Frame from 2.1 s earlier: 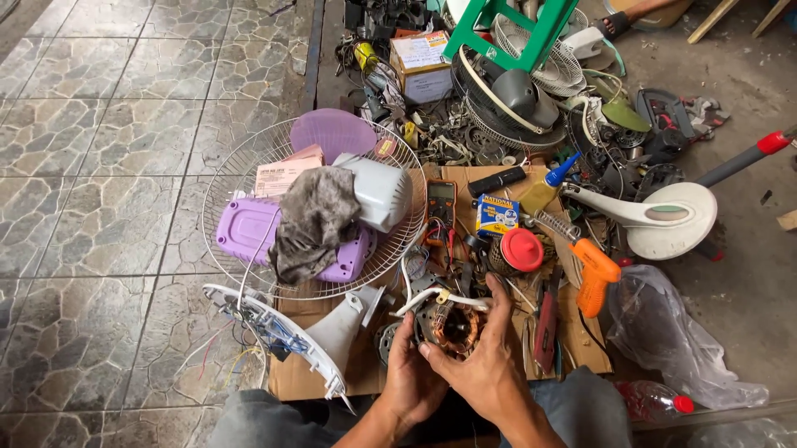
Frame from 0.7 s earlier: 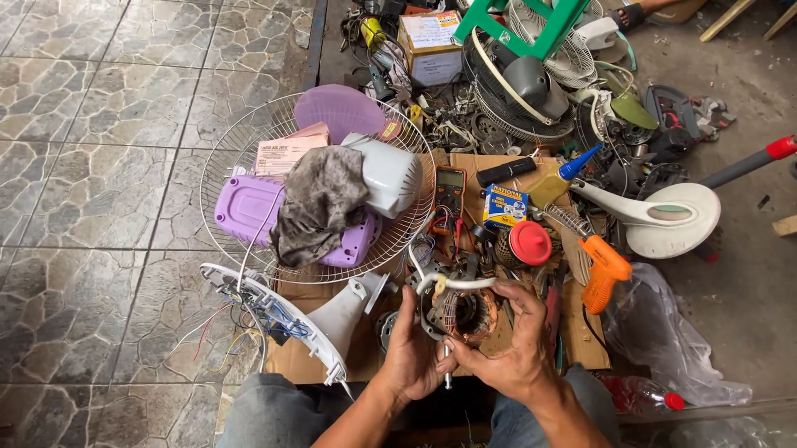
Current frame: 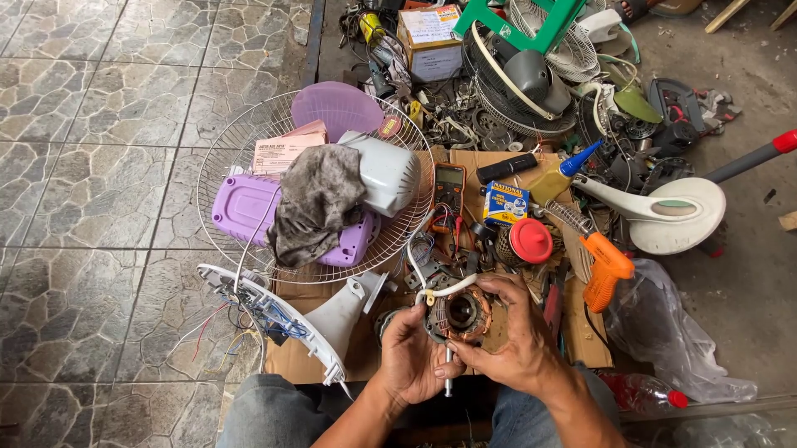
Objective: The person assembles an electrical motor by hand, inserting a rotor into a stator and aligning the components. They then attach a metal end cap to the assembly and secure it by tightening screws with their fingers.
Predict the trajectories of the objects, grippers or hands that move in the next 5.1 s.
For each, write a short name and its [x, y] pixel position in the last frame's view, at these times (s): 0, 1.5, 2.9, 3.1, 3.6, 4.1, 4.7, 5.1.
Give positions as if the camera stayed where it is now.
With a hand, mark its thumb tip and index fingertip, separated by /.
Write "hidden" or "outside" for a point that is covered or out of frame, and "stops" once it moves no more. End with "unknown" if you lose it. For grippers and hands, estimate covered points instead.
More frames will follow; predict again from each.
fan motor with copper windings: [457, 312] [455, 319] [424, 291] [427, 293] [446, 301] [471, 322] [470, 326] [464, 327]
left hand: [424, 306]/[461, 309] [415, 290]/[473, 308] [384, 284]/[440, 285] [392, 288]/[441, 284] [414, 293]/[461, 297] [443, 311]/[477, 313] [438, 312]/[481, 316] [430, 312]/[476, 322]
right hand: [453, 344]/[484, 283] [456, 354]/[479, 300] [520, 279]/[533, 248] [507, 288]/[513, 262] [491, 284]/[487, 259] [433, 291]/[408, 283] [439, 264]/[427, 272] [459, 281]/[450, 281]

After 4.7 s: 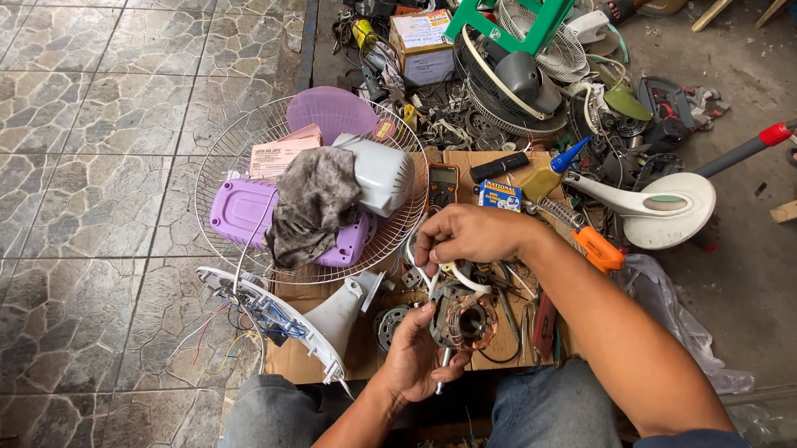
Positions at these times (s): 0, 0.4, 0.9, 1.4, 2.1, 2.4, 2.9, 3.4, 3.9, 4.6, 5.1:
fan motor with copper windings: [464, 319] [458, 319] [449, 309] [439, 299] [398, 280] [387, 275] [406, 285] [410, 286] [413, 289] [421, 294] [421, 299]
round metal motor end cap: [391, 327] [391, 327] [391, 327] [402, 327] [415, 326] [419, 326] [483, 306] [491, 293] [515, 307] [503, 310] [473, 309]
left hand: [432, 305]/[475, 309] [424, 306]/[470, 314] [416, 298]/[464, 309] [405, 291]/[455, 306] [362, 273]/[412, 268] [347, 266]/[406, 271] [371, 275]/[422, 278] [376, 276]/[424, 278] [380, 277]/[429, 280] [388, 286]/[437, 288] [394, 288]/[432, 287]
right hand: [432, 258]/[420, 266] [451, 274]/[442, 274] [451, 268]/[436, 253] [475, 256]/[467, 244] [404, 367]/[400, 311] [408, 358]/[413, 308] [482, 338]/[503, 290] [519, 284]/[486, 280] [560, 298]/[503, 273] [507, 346]/[499, 280] [457, 336]/[485, 273]

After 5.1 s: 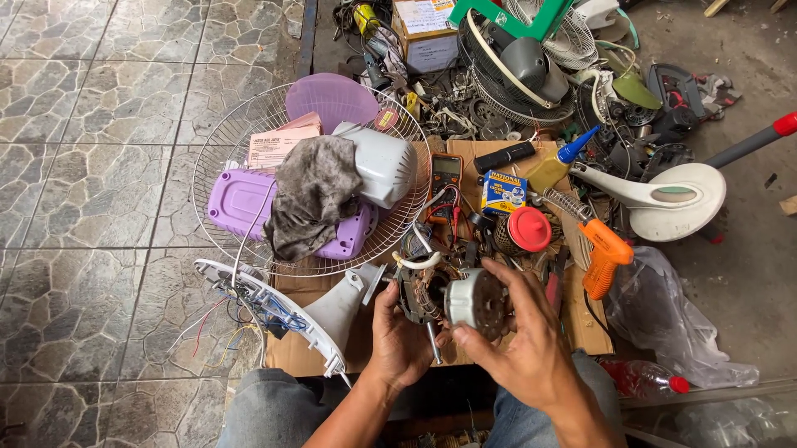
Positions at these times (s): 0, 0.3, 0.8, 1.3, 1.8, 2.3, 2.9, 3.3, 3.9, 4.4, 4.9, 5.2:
fan motor with copper windings: [423, 294] [421, 296] [419, 299] [423, 296] [419, 298] [426, 291] [375, 266] [381, 268] [385, 268] [388, 268] [405, 277] [415, 286]
round metal motor end cap: [477, 305] [449, 301] [444, 302] [478, 304] [441, 301] [487, 299] [445, 331] [436, 319] [439, 330] stops
small yellowish washer: hidden hidden hidden hidden hidden hidden hidden hidden [431, 288] [447, 280] [473, 267] [437, 293]
left hand: [395, 282]/[434, 281] [398, 285]/[436, 274] [400, 287]/[440, 278] [398, 284]/[436, 283] [402, 287]/[442, 277] [392, 280]/[442, 280] [338, 260]/[392, 253] [338, 257]/[397, 258] [344, 257]/[401, 259] [348, 259]/[404, 262] [371, 266]/[414, 260] [384, 271]/[425, 267]
right hand: [459, 332]/[489, 267] [442, 326]/[476, 263] [436, 323]/[472, 263] [458, 338]/[490, 269] [432, 328]/[472, 265] [490, 322]/[510, 266] [437, 365]/[441, 307] [433, 327]/[428, 299] [435, 297]/[432, 288] [424, 309]/[423, 306] [476, 281]/[475, 258] [440, 302]/[434, 279]

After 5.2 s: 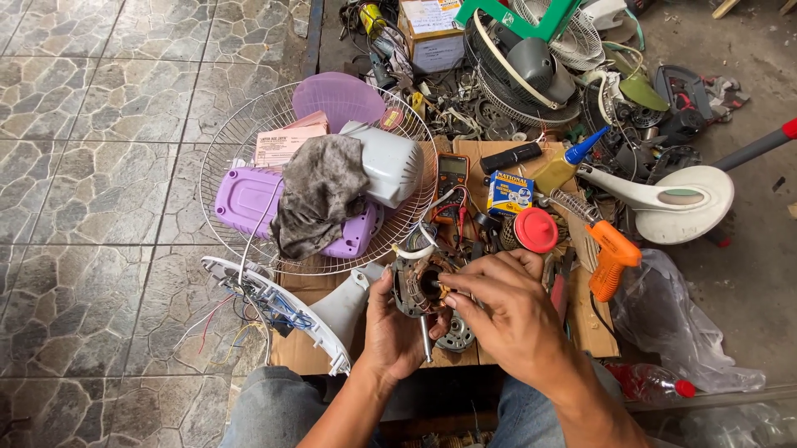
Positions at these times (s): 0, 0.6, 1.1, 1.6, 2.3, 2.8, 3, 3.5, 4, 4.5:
right hand: [448, 301]/[441, 278] [443, 298]/[436, 279] [447, 301]/[444, 279] [450, 299]/[444, 278] [452, 300]/[444, 276] [453, 297]/[444, 278] [450, 295]/[447, 268] [458, 297]/[458, 283] [449, 325]/[454, 323] [465, 305]/[464, 292]

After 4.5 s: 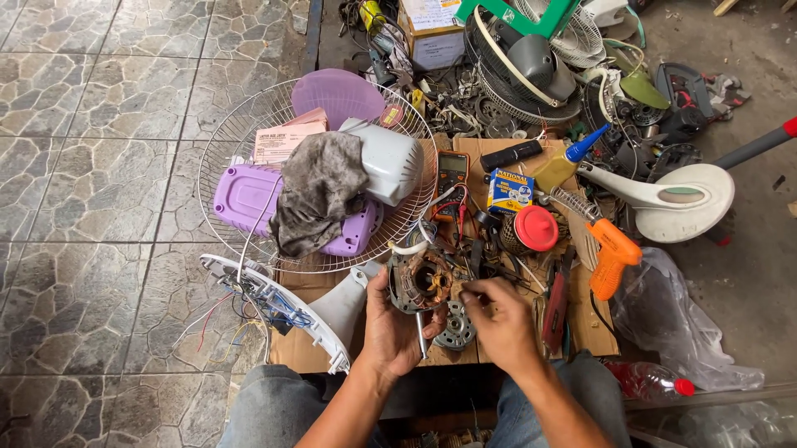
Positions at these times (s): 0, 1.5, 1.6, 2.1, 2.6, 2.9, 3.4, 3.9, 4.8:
fan motor with copper windings: [418, 280] [427, 288] [425, 288] [433, 294] [418, 282] [415, 280] [425, 285] stops
left hand: [387, 267]/[433, 269] [406, 275]/[435, 278] [403, 274]/[432, 278] [412, 279]/[445, 281] [385, 268]/[434, 268] [382, 266]/[433, 271] [392, 269]/[443, 276] [396, 272]/[445, 285] [396, 272]/[438, 279]
right hand: [465, 303]/[464, 291] [465, 302]/[460, 284] [462, 302]/[456, 287] [460, 304]/[454, 285] [471, 320]/[463, 310] [452, 316]/[448, 313] [473, 292]/[471, 287] [455, 296]/[455, 289] [454, 301]/[445, 284]

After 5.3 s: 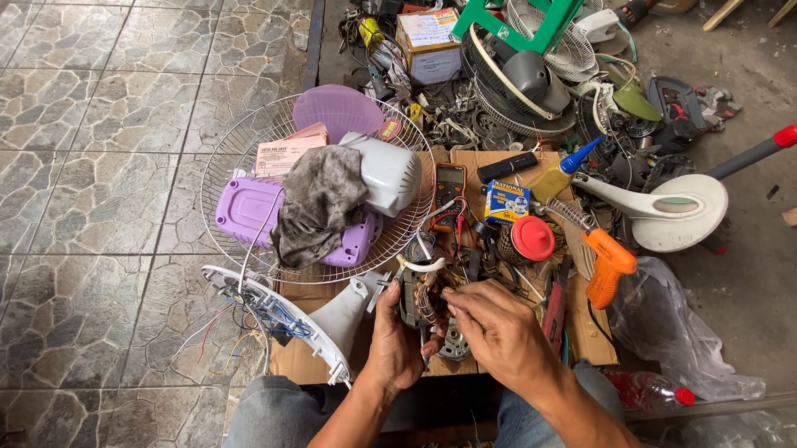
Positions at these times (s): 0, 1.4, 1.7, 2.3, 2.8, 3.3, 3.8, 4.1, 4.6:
right hand: [454, 310]/[444, 291] [452, 305]/[453, 296] [453, 305]/[452, 298] [457, 302]/[448, 291] [456, 305]/[446, 292] [458, 309]/[457, 294] [454, 305]/[456, 296] [454, 310]/[453, 294] [472, 321]/[472, 301]

